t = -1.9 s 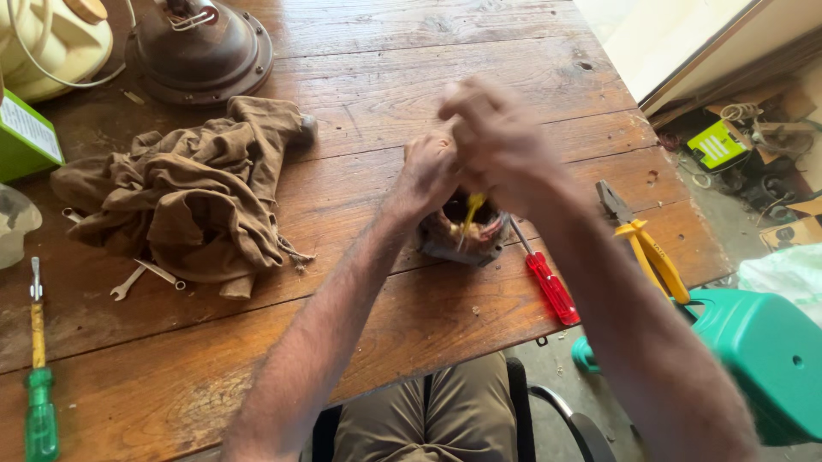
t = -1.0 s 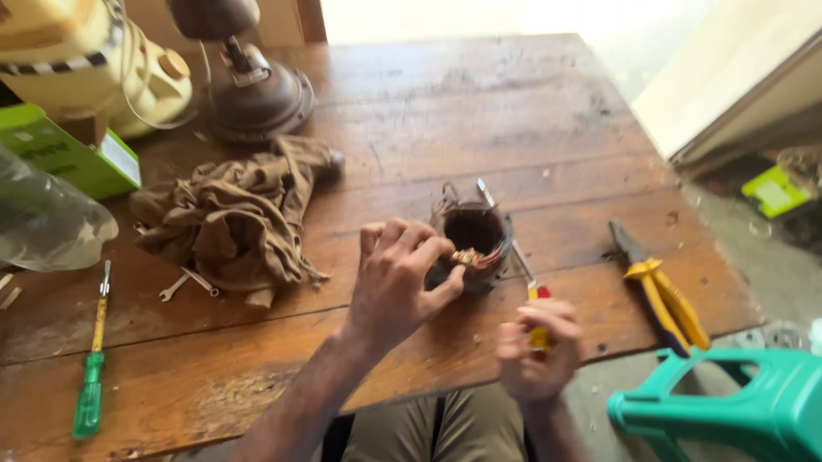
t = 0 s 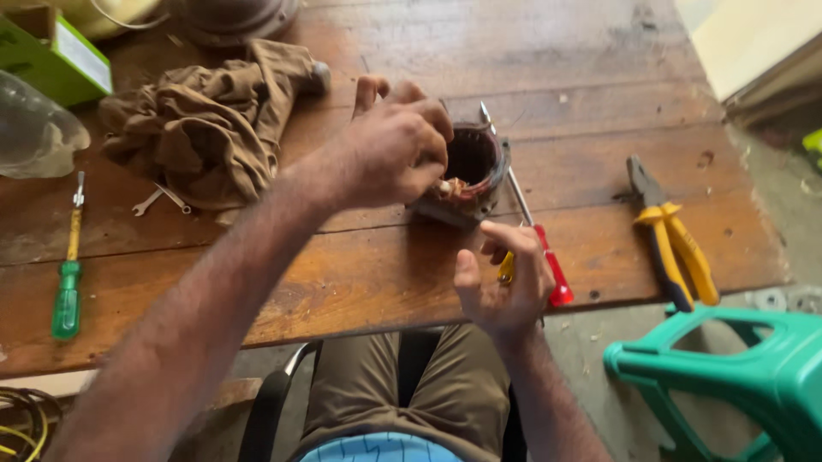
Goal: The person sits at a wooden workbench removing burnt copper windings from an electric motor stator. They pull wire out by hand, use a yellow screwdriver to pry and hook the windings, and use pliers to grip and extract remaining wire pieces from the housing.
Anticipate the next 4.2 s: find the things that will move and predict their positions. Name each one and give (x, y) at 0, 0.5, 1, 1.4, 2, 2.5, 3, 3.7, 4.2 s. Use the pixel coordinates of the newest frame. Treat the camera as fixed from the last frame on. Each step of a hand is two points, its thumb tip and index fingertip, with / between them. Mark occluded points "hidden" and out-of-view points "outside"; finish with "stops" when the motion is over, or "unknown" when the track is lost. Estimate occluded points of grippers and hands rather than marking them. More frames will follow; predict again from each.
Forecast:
yellow screwdriver: (507, 267) (508, 268) (527, 237) (491, 219) (483, 220) (497, 216) (486, 174) (458, 160) (443, 154)
left hand: (439, 181)/(444, 179) (438, 204)/(425, 191) (444, 227)/(443, 187) (446, 224)/(443, 187) (448, 224)/(445, 188) (450, 224)/(445, 188) (448, 219)/(446, 183) (452, 217)/(449, 176) (443, 216)/(417, 128)
right hand: (467, 250)/(489, 225) (476, 253)/(495, 228) (668, 255)/(609, 255) (588, 207)/(556, 234) (549, 212)/(522, 226) (476, 213)/(492, 210) (475, 151)/(503, 174) (442, 148)/(471, 142) (428, 153)/(435, 140)

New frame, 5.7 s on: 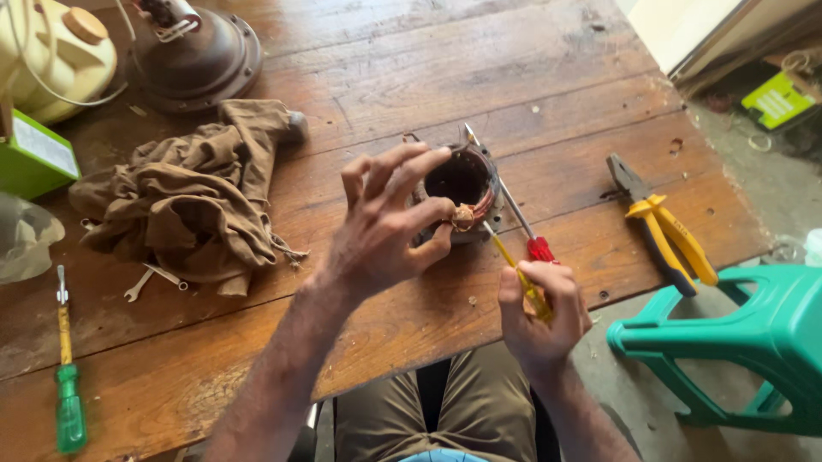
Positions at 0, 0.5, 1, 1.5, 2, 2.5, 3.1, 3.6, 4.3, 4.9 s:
yellow screwdriver: (524, 280) (528, 277) (527, 279) (528, 278) (528, 278) (470, 200) (401, 119) (441, 120) (431, 119) (419, 133)
small yellowish insulation piece: (462, 213) (463, 211) (460, 221) (441, 214) (431, 202) (413, 193) (363, 147) (389, 145) (385, 142) (383, 137)
left hand: (448, 234)/(444, 220) (450, 210)/(441, 206) (451, 215)/(437, 213) (453, 244)/(437, 214) (442, 218)/(428, 195) (417, 211)/(408, 187) (379, 154)/(350, 142) (402, 170)/(382, 153) (379, 165)/(389, 149) (379, 160)/(372, 140)
right hand: (505, 272)/(527, 269) (511, 266)/(529, 260) (509, 267)/(529, 261) (510, 265)/(529, 259) (515, 263)/(531, 257) (426, 202)/(429, 186) (363, 134)/(373, 124) (406, 133)/(409, 135) (403, 128)/(410, 126) (395, 142)/(395, 134)

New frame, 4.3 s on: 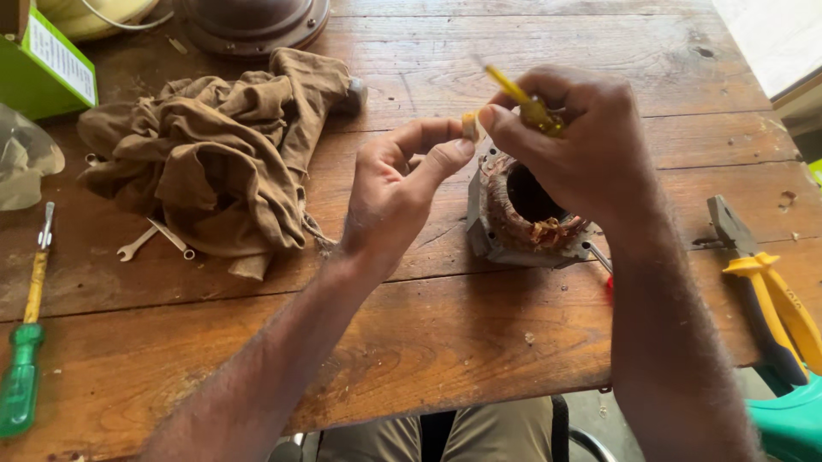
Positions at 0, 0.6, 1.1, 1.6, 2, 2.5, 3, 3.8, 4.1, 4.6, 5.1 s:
yellow screwdriver: (530, 109) (512, 124) (520, 118) (514, 124) (519, 119) (568, 83) (567, 94) (540, 120) (537, 123) stops
small yellowish insulation piece: (470, 126) (468, 119) (463, 122) (464, 123) (464, 123) (453, 121) (453, 124) (464, 127) (461, 136) (475, 127) (477, 130)
left hand: (463, 151)/(475, 135) (460, 146)/(456, 120) (459, 146)/(468, 131) (460, 144)/(456, 134) (465, 149)/(469, 135) (450, 147)/(457, 117) (449, 143)/(449, 125) (458, 143)/(455, 132) (456, 150)/(450, 147) (463, 150)/(463, 119) (461, 145)/(470, 141)
right hand: (494, 114)/(500, 114) (480, 129)/(480, 120) (488, 117)/(491, 112) (481, 129)/(482, 121) (478, 133)/(479, 125) (528, 77)/(537, 74) (516, 82)/(515, 71) (493, 132)/(487, 116) (485, 137)/(484, 123) (483, 132)/(486, 115) (486, 136)/(491, 98)

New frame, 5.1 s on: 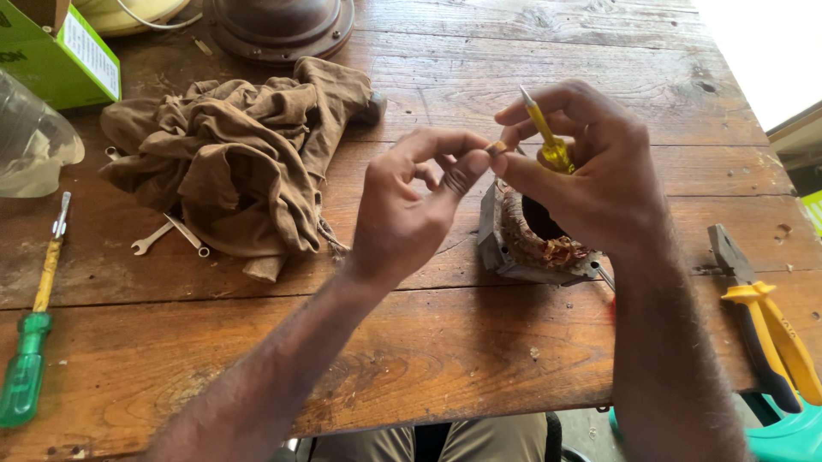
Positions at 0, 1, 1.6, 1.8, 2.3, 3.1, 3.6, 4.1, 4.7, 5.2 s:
yellow screwdriver: (551, 148) (553, 143) (539, 149) (546, 142) (549, 136) (565, 134) (562, 134) (552, 114) (542, 120) (544, 118)
small yellowish insulation piece: (496, 149) (493, 148) (482, 138) (493, 136) (481, 131) (489, 141) (493, 141) (497, 147) (491, 138) (494, 138)
left hand: (480, 163)/(488, 160) (484, 166)/(494, 160) (466, 156)/(466, 143) (472, 163)/(485, 146) (470, 152)/(481, 129) (475, 163)/(475, 131) (482, 164)/(483, 136) (477, 172)/(488, 159) (467, 159)/(479, 146) (469, 160)/(480, 151)
right hand: (505, 155)/(511, 120) (522, 156)/(511, 129) (495, 157)/(497, 145) (498, 149)/(503, 141) (511, 141)/(516, 142) (517, 136)/(515, 122) (519, 140)/(509, 137) (526, 140)/(512, 147) (520, 135)/(505, 134) (525, 134)/(516, 130)

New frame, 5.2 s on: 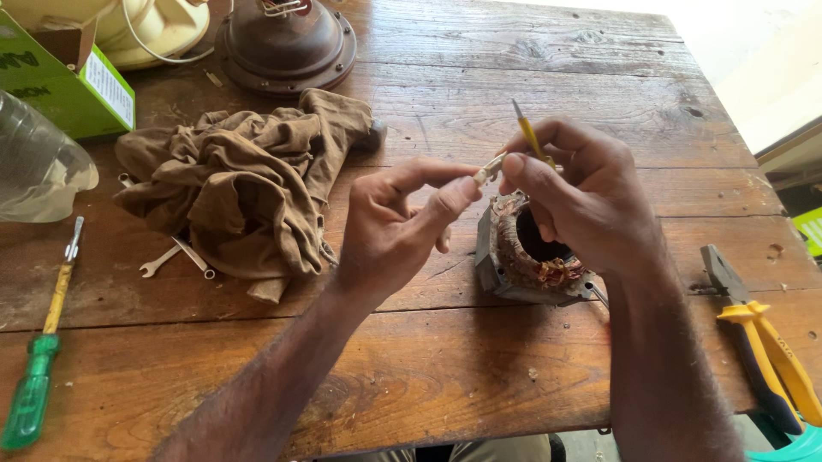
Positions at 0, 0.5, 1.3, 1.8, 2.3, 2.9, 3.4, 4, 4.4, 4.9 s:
yellow screwdriver: (536, 149) (532, 169) (547, 167) (554, 167) (552, 166) (542, 173) (511, 193) (496, 243) (601, 323) (739, 426)
small yellowish insulation piece: (489, 168) (473, 172) (480, 169) (482, 173) (479, 175) (475, 181) (465, 192) (442, 182) (427, 176) (451, 165)
left hand: (465, 189)/(476, 180) (449, 183)/(450, 184) (474, 187)/(477, 169) (477, 193)/(480, 172) (476, 197)/(476, 174) (468, 195)/(475, 183) (459, 202)/(462, 183) (449, 200)/(444, 186) (413, 182)/(412, 186) (436, 170)/(434, 176)
right hand: (519, 164)/(509, 160) (503, 177)/(499, 160) (508, 177)/(504, 158) (509, 175)/(506, 160) (506, 180)/(505, 164) (500, 184)/(497, 178) (478, 198)/(480, 190) (444, 238)/(453, 221) unknown

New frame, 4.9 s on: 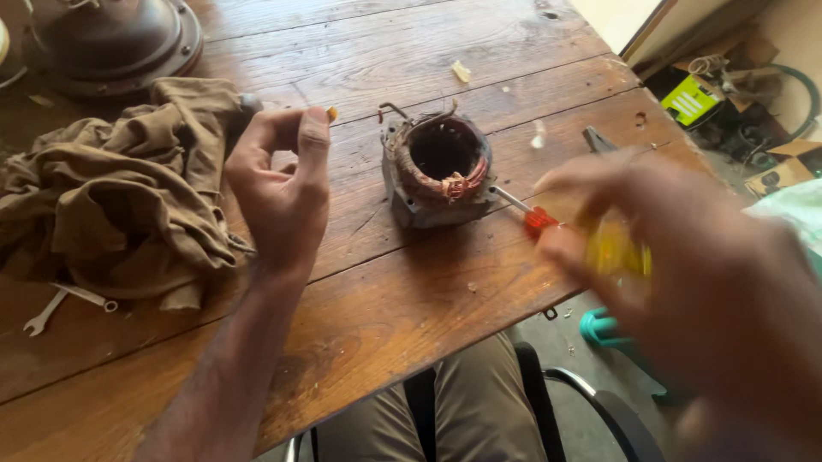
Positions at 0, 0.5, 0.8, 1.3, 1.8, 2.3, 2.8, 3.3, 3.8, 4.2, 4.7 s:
yellow screwdriver: (616, 248) (552, 230) (563, 228) (558, 236) (554, 210) (544, 210) (544, 216) (537, 219) stops
small yellowish insulation piece: (331, 114) (328, 138) hidden hidden hidden hidden hidden hidden hidden hidden hidden
left hand: (318, 122)/(320, 130) (334, 141)/(321, 145) (371, 167)/(364, 189) (598, 161)/(579, 125) (432, 208)/(425, 189) (453, 206)/(430, 201) (443, 170)/(432, 172) (457, 188)/(450, 190) (445, 176)/(443, 188) (448, 173)/(442, 150) (453, 218)/(451, 201)
right hand: (558, 255)/(565, 204) (533, 219)/(543, 207) (544, 219)/(554, 206) (539, 218)/(550, 207) (548, 217)/(552, 196) (535, 214)/(557, 207) (532, 215)/(550, 207) (525, 220)/(543, 209) stops

